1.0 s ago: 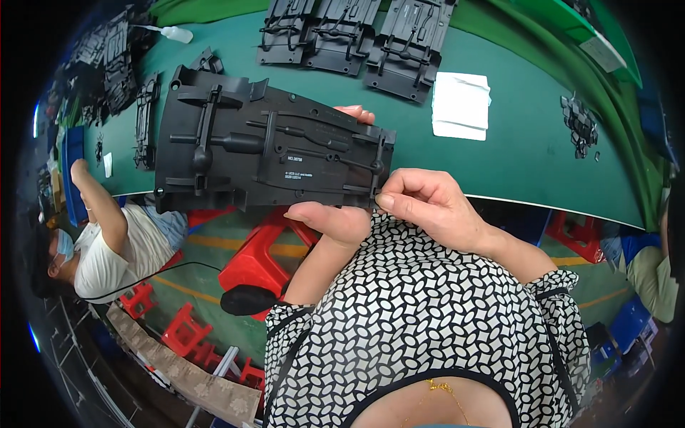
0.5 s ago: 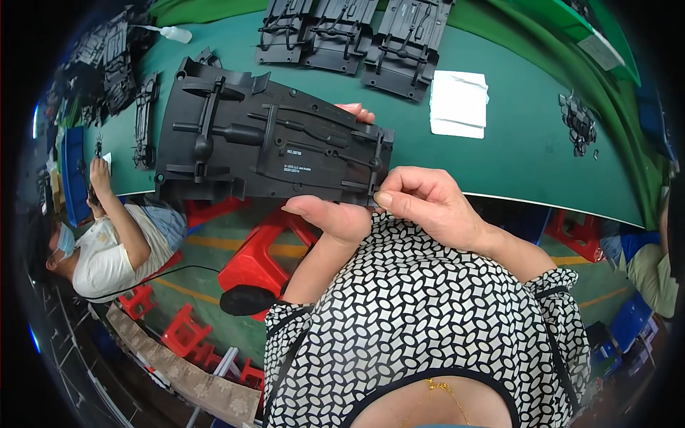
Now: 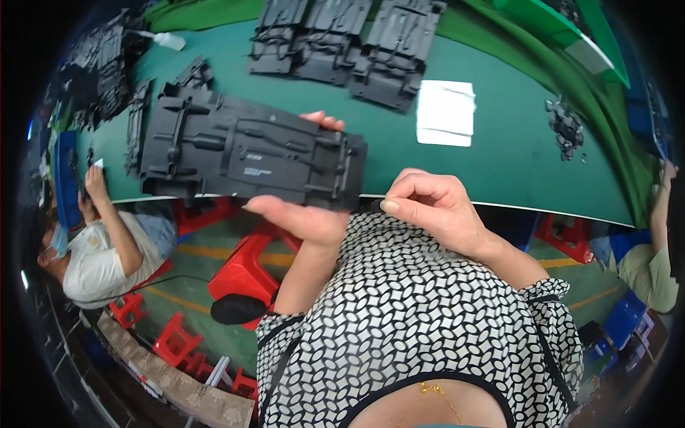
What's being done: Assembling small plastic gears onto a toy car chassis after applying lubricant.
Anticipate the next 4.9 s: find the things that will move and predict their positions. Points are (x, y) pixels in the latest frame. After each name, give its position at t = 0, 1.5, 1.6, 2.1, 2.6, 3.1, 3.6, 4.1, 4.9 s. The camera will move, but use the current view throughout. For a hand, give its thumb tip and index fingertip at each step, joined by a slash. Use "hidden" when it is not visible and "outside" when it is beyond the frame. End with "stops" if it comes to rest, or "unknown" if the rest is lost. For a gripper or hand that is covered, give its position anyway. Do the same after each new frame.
small black plastic part: hidden (433, 100) (432, 99) (428, 104) (429, 114) (431, 111) (427, 107) (439, 109) (445, 125)
left hand: (234, 213)/(297, 113) (244, 200)/(296, 120) (244, 199)/(296, 120) unknown
right hand: (389, 210)/(389, 213) (444, 96)/(447, 94) (443, 96)/(446, 94) (439, 103)/(445, 102) (445, 122)/(444, 120) (441, 109)/(445, 108) (439, 108)/(442, 105) (455, 117)/(454, 115) (459, 136)/(456, 130)

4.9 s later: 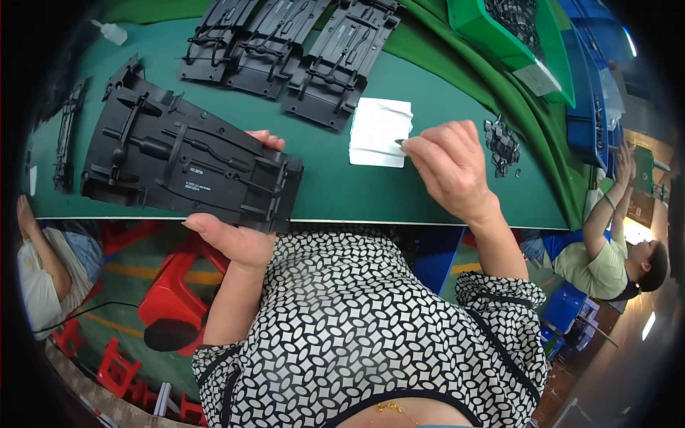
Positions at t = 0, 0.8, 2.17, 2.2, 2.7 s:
black toy car chassis: (190, 156) (204, 142) (232, 146) stops
small black plastic part: (399, 142) (334, 240) (313, 238) stops
left hand: (173, 228)/(238, 128) (173, 215)/(272, 114) (198, 230)/(306, 129) (198, 230)/(306, 129) (203, 234)/(307, 125)
right hand: (412, 154)/(412, 148) (363, 243)/(351, 247) (344, 244)/(327, 246) (341, 244)/(326, 247) (348, 243)/(332, 241)

